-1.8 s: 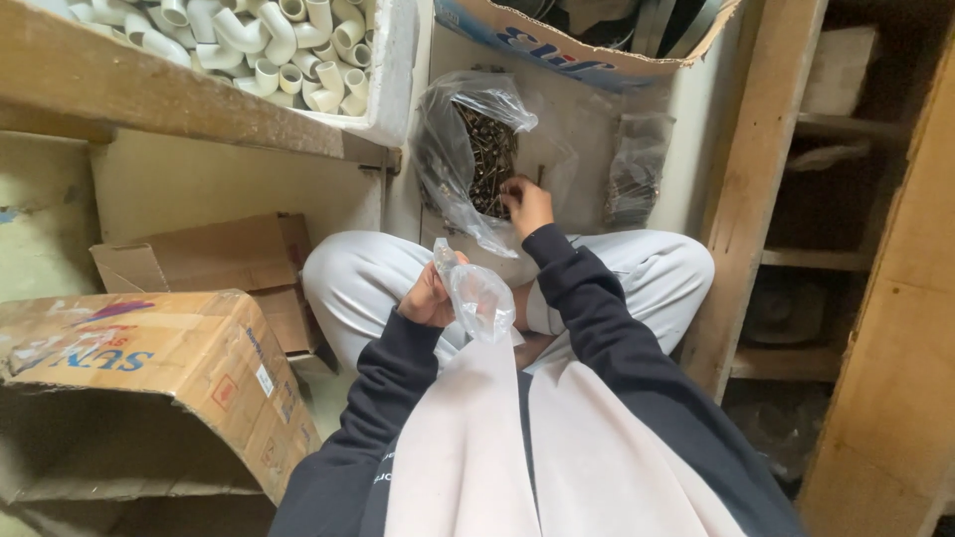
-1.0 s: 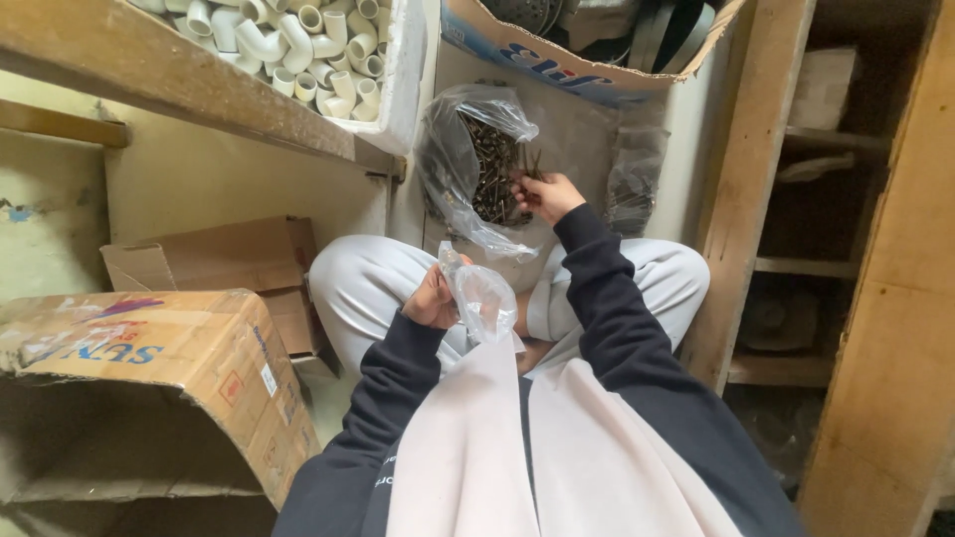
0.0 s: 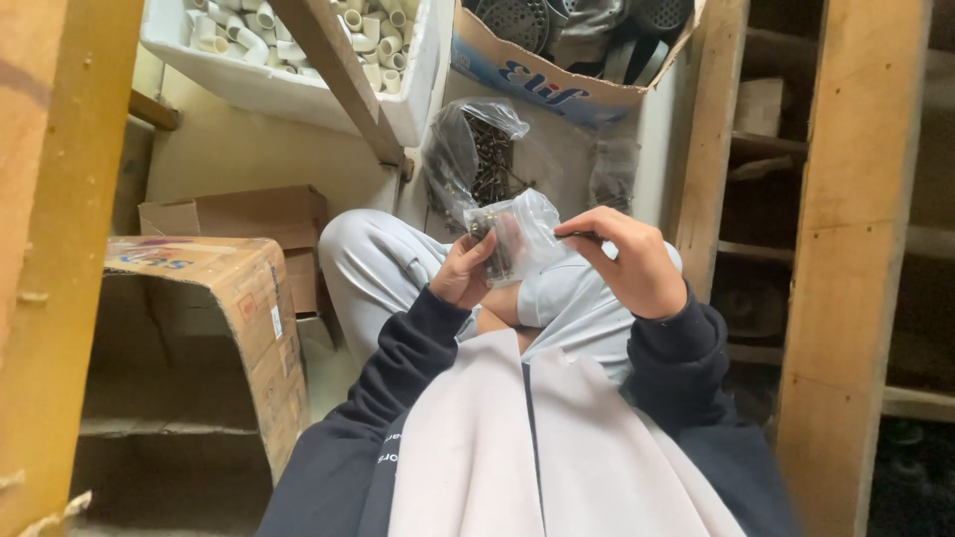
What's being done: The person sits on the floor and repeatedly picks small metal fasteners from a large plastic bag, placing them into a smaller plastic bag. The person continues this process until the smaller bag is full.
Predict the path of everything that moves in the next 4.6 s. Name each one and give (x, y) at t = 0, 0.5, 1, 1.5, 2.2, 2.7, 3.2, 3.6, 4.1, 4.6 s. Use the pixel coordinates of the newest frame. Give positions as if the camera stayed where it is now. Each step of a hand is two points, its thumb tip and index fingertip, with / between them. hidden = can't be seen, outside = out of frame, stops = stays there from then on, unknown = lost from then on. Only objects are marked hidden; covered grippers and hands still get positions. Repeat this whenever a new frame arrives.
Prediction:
small clear plastic bag of screws: (510, 239) (509, 288) (498, 289) (493, 278) (507, 276) (483, 270) (490, 290) (495, 283) (501, 282) (505, 269)
few long metal screws: (576, 234) (572, 303) (551, 299) (527, 291) hidden hidden hidden hidden hidden hidden
few long metal screws: hidden hidden hidden hidden hidden hidden hidden (525, 164) (524, 177) (534, 192)
left hand: (497, 232)/(511, 219) (503, 277)/(509, 260) (506, 273)/(500, 259) (495, 261)/(507, 254) (489, 270)/(517, 258) (474, 287)/(481, 267) (491, 296)/(491, 278) (489, 284)/(498, 273) (492, 284)/(506, 276) (495, 271)/(512, 262)
right hand: (571, 234)/(558, 229) (563, 305)/(549, 299) (547, 293)/(540, 299) (516, 319)/(521, 305) (543, 291)/(538, 297) (582, 168)/(576, 160) (504, 156)/(514, 163) (514, 157)/(519, 166) (519, 182)/(517, 173) (518, 206)/(529, 206)

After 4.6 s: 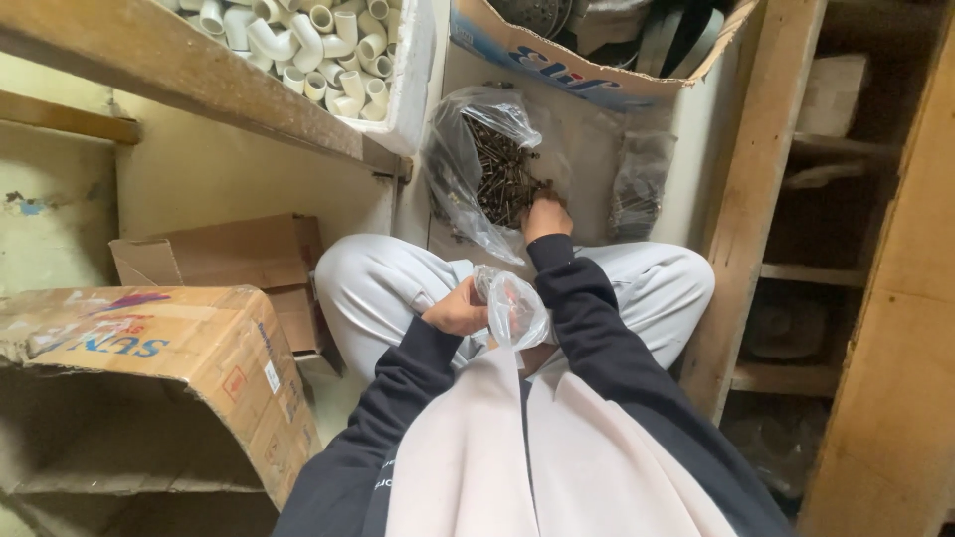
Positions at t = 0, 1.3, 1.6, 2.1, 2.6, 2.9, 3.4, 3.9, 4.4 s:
small clear plastic bag of screws: (509, 309) (519, 374) (522, 386) (523, 380) (520, 369) (519, 369) (525, 386) (515, 402) (522, 414)
few long metal screws: (543, 191) (627, 424) (622, 460) (585, 491) (586, 476) (579, 463) (579, 447) (550, 467) (568, 385)
left hand: (497, 314)/(516, 299) (505, 385)/(519, 348) (507, 395)/(524, 359) (519, 380)/(531, 346) (509, 365)/(524, 336) (516, 363)/(524, 333) (531, 389)/(529, 362) (523, 395)/(527, 374) (515, 390)/(528, 365)
right hand: (525, 208)/(537, 206) (669, 444)/(660, 422) (674, 467)/(652, 454) (606, 462)/(590, 465) (594, 477)/(573, 471) (594, 462)/(573, 457) (590, 446)/(573, 442) (548, 462)/(538, 457) (573, 410)/(560, 406)

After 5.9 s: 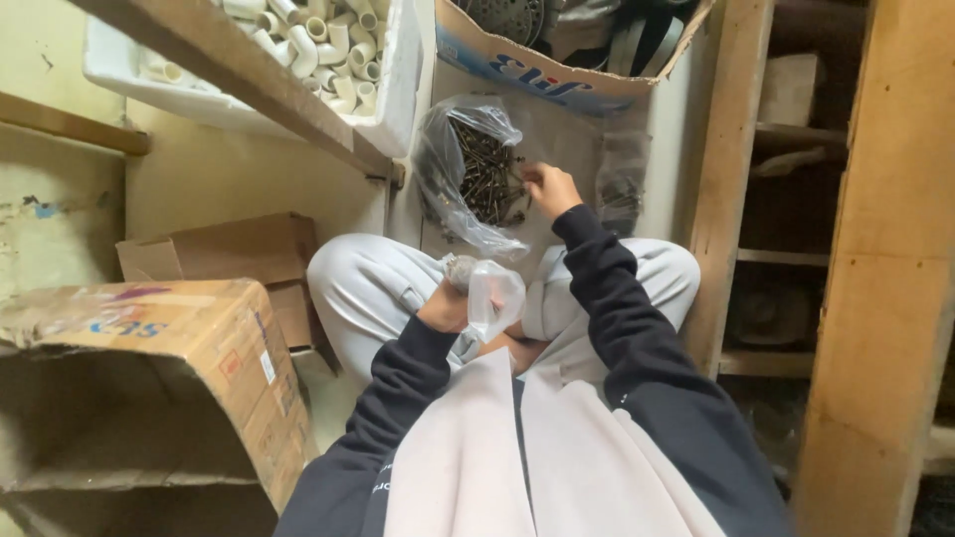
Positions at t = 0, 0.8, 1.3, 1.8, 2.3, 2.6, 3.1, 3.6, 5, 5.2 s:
small clear plastic bag of screws: (486, 294) (486, 236) (445, 250) (468, 250) (460, 270) (456, 268) (455, 268) (470, 296) (498, 335) (491, 345)
few long metal screws: (522, 179) (519, 168) (509, 181) (520, 180) (522, 190) (522, 191) (516, 204) (541, 231) (545, 333) (530, 333)
left hand: (495, 303)/(493, 291) (467, 244)/(467, 220) (427, 250)/(439, 231) (441, 251)/(448, 230) (428, 276)/(436, 250) (419, 272)/(427, 246) (423, 271)/(430, 249) (442, 294)/(450, 261) (497, 335)/(479, 303) (496, 335)/(475, 298)
right hand: (526, 181)/(523, 169) (520, 171)/(519, 160) (502, 182)/(512, 173) (517, 184)/(521, 170) (539, 199)/(535, 184) (532, 192)/(523, 187) (517, 206)/(524, 206) (565, 239)/(562, 228) (555, 338)/(539, 330) (536, 338)/(528, 328)

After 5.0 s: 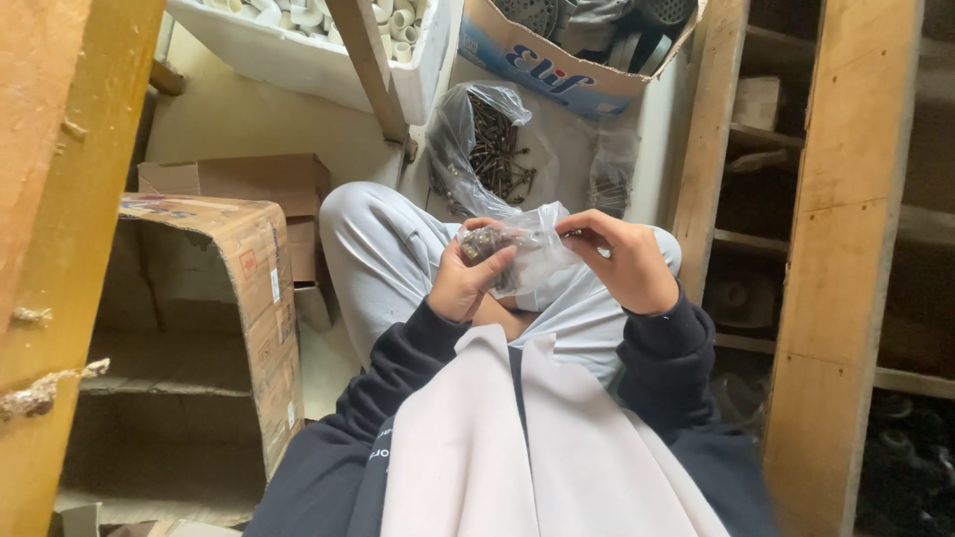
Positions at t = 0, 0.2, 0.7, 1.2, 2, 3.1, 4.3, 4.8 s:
small clear plastic bag of screws: (515, 252) (512, 250) (494, 242) (493, 237) (509, 231) (498, 235) (503, 216) (531, 254)
few long metal screws: (564, 234) (552, 230) (532, 243) (523, 234) hidden hidden hidden hidden
few long metal screws: hidden hidden hidden hidden hidden (527, 183) (593, 160) (608, 258)
left hand: (514, 250)/(499, 222) (515, 246)/(497, 214) (495, 231)/(485, 208) (490, 227)/(498, 217) (506, 257)/(513, 230) (506, 236)/(501, 221) (498, 234)/(494, 200) (530, 254)/(539, 236)
right hand: (573, 241)/(560, 230) (557, 237)/(551, 224) (533, 251)/(535, 243) (538, 245)/(530, 244) (534, 233)/(532, 241) (526, 193)/(524, 177) (606, 172)/(610, 153) (612, 259)/(599, 252)

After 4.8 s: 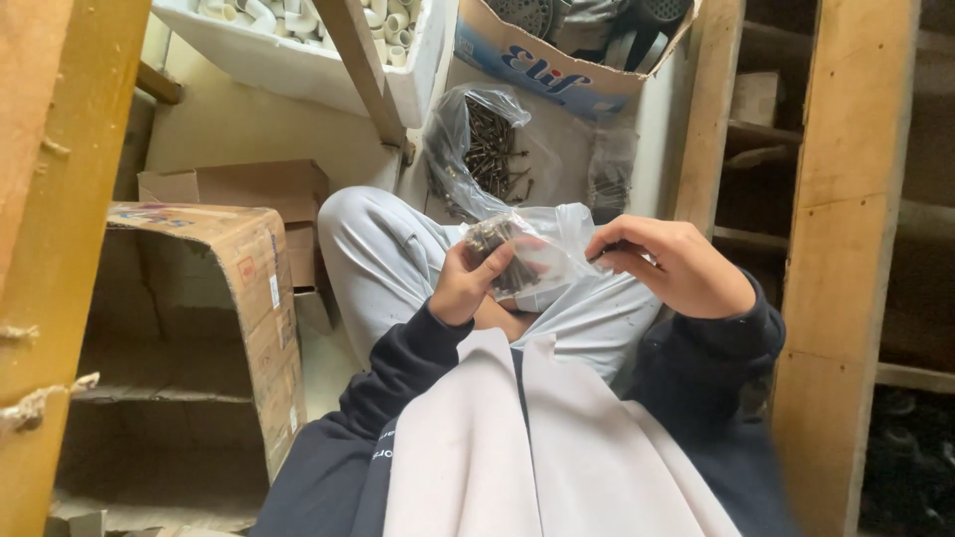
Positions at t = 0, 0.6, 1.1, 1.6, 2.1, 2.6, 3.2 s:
small clear plastic bag of screws: (525, 249) (505, 264) (506, 260) (485, 249) (474, 260) (494, 260) (499, 233)
few long metal screws: hidden hidden hidden hidden (519, 178) (519, 191) (537, 192)
left hand: (524, 249)/(533, 232) (512, 259)/(517, 237) (498, 260)/(509, 234) (481, 263)/(479, 246) (475, 253)/(477, 244) (488, 251)/(504, 242) (491, 237)/(503, 229)
right hand: (606, 253)/(593, 246) (541, 246)/(538, 232) (558, 232)/(525, 233) (573, 169)/(553, 150) (531, 162)/(524, 147) (527, 186)/(524, 183) (542, 200)/(543, 191)

